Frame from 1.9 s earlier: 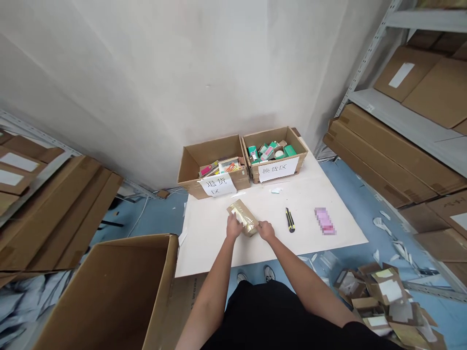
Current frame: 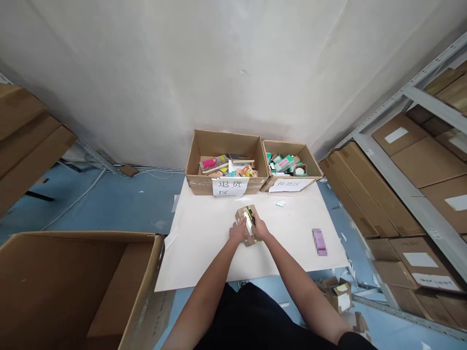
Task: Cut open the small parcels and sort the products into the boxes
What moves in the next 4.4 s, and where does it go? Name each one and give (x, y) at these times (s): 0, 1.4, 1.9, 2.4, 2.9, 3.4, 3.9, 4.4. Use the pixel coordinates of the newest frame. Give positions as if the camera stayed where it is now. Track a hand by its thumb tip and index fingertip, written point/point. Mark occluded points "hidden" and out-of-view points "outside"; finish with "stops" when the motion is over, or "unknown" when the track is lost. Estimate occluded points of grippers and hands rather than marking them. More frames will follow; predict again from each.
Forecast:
black and yellow utility knife: (252, 218) (265, 246) (289, 238) (282, 237) (278, 238) (281, 248) (267, 217) (267, 238)
left hand: (251, 238)/(247, 217) (250, 237)/(248, 219) (256, 232)/(257, 219) (259, 235)/(259, 221) (259, 235)/(258, 221) (259, 235)/(259, 221) (244, 229)/(242, 223) (241, 231)/(251, 219)
right hand: (252, 226)/(251, 214) (268, 255)/(264, 244) (284, 241)/(287, 238) (282, 230)/(282, 236) (275, 226)/(276, 239) (277, 237)/(279, 249) (258, 217)/(264, 220) (260, 232)/(266, 237)

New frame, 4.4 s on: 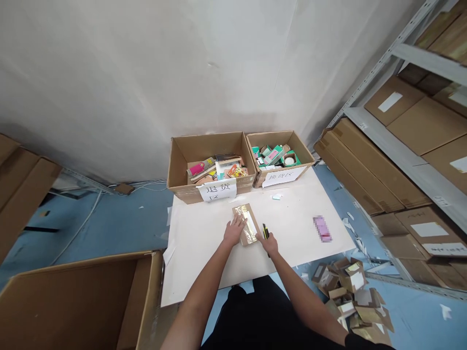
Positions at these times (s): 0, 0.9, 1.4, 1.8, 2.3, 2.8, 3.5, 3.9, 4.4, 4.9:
small cardboard parcel: (247, 224) (241, 227) (240, 227) (245, 227) (228, 231) (229, 229) (230, 230) (231, 226) stops
black and yellow utility knife: (266, 236) (266, 227) (274, 235) (261, 222) (251, 231) (243, 234) (227, 215) (241, 236) (251, 229) (258, 225)
left hand: (239, 234)/(248, 219) (244, 236)/(243, 224) (243, 234)/(242, 223) (244, 236)/(241, 228) (223, 239)/(216, 231) (219, 234)/(213, 225) (227, 237)/(220, 219) (229, 235)/(221, 219) (228, 237)/(223, 220) (236, 235)/(237, 222)
right hand: (259, 231)/(266, 234) (260, 219)/(264, 231) (267, 226)/(269, 236) (256, 217)/(258, 221) (251, 221)/(249, 229) (241, 224)/(240, 227) (222, 219)/(226, 217) (239, 243)/(240, 240) (245, 233)/(253, 232) (258, 217)/(258, 223)

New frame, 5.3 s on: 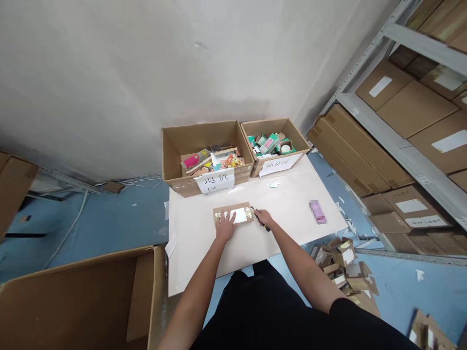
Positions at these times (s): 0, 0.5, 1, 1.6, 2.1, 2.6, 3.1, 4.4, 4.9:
small cardboard parcel: (233, 215) (232, 215) (233, 214) (233, 214) (233, 213) (233, 213) (236, 212) (250, 225) (252, 227)
black and yellow utility knife: (261, 220) (265, 227) (253, 212) (252, 220) (261, 218) (263, 225) (274, 233) (286, 213) (286, 213)
left hand: (236, 222)/(235, 212) (237, 222)/(236, 213) (224, 222)/(221, 214) (230, 227)/(232, 208) (238, 218)/(237, 207) (237, 219)/(236, 208) (235, 215)/(231, 200) unknown
right hand: (253, 209)/(258, 218) (255, 219)/(262, 225) (241, 210)/(250, 210) (241, 223)/(250, 219) (257, 206)/(257, 214) (253, 213)/(258, 223) (270, 225)/(271, 228) (253, 217)/(254, 201) (254, 216)/(257, 200)

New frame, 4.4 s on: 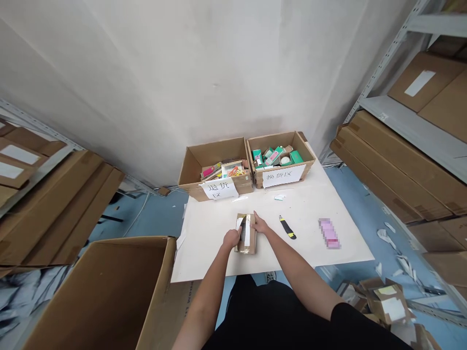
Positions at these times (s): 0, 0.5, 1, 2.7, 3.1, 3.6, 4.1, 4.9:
small cardboard parcel: (247, 233) (246, 235) (246, 235) (244, 225) (236, 218) (231, 215) (231, 215) (212, 226)
translucent protective wrap: hidden (245, 234) (245, 234) (244, 228) (236, 220) (233, 216) (230, 220) (244, 213)
right hand: (249, 226)/(255, 211) (249, 225)/(256, 210) (253, 229)/(254, 216) (248, 225)/(245, 215) (239, 225)/(236, 215) (237, 230)/(231, 212) (233, 220)/(231, 217) (252, 224)/(250, 210)

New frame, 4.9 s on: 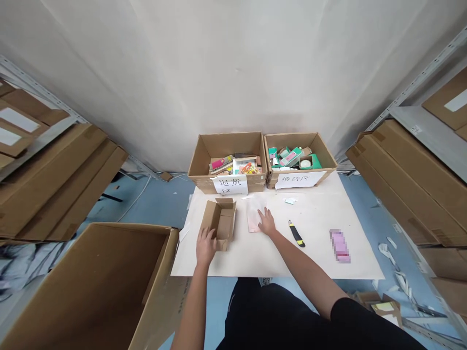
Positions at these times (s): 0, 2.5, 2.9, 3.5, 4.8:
flat pink product packet: (255, 220) (259, 231) (264, 222) (260, 199) (260, 190)
left hand: (216, 239)/(217, 230) (255, 234)/(256, 231) unknown
right hand: (260, 225)/(258, 210) (268, 247)/(263, 232) (270, 226)/(271, 217) (280, 215)/(274, 203) (274, 202)/(273, 190)

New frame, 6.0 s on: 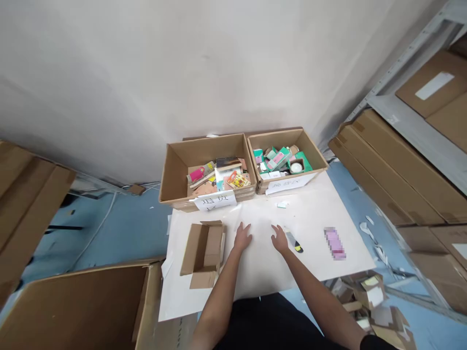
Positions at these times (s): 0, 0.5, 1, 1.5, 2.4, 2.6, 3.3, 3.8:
small cardboard parcel: (205, 252) (205, 252) (205, 252) (205, 252) (213, 258) (229, 258) (388, 302) outside
translucent protective wrap: (260, 236) (262, 233) (256, 248) (240, 243) (220, 260) (233, 257) (356, 291) outside
left hand: (249, 238)/(250, 227) (256, 254)/(253, 238) (253, 271)/(253, 257) (241, 286)/(245, 277) (213, 281)/(217, 278) (225, 283)/(229, 279) (356, 317)/(359, 316) outside
right hand: (273, 238)/(271, 227) (277, 250)/(274, 240) (266, 255)/(261, 249) (247, 253)/(246, 249) (222, 280)/(221, 260) (242, 282)/(239, 265) (382, 339)/(375, 326) outside

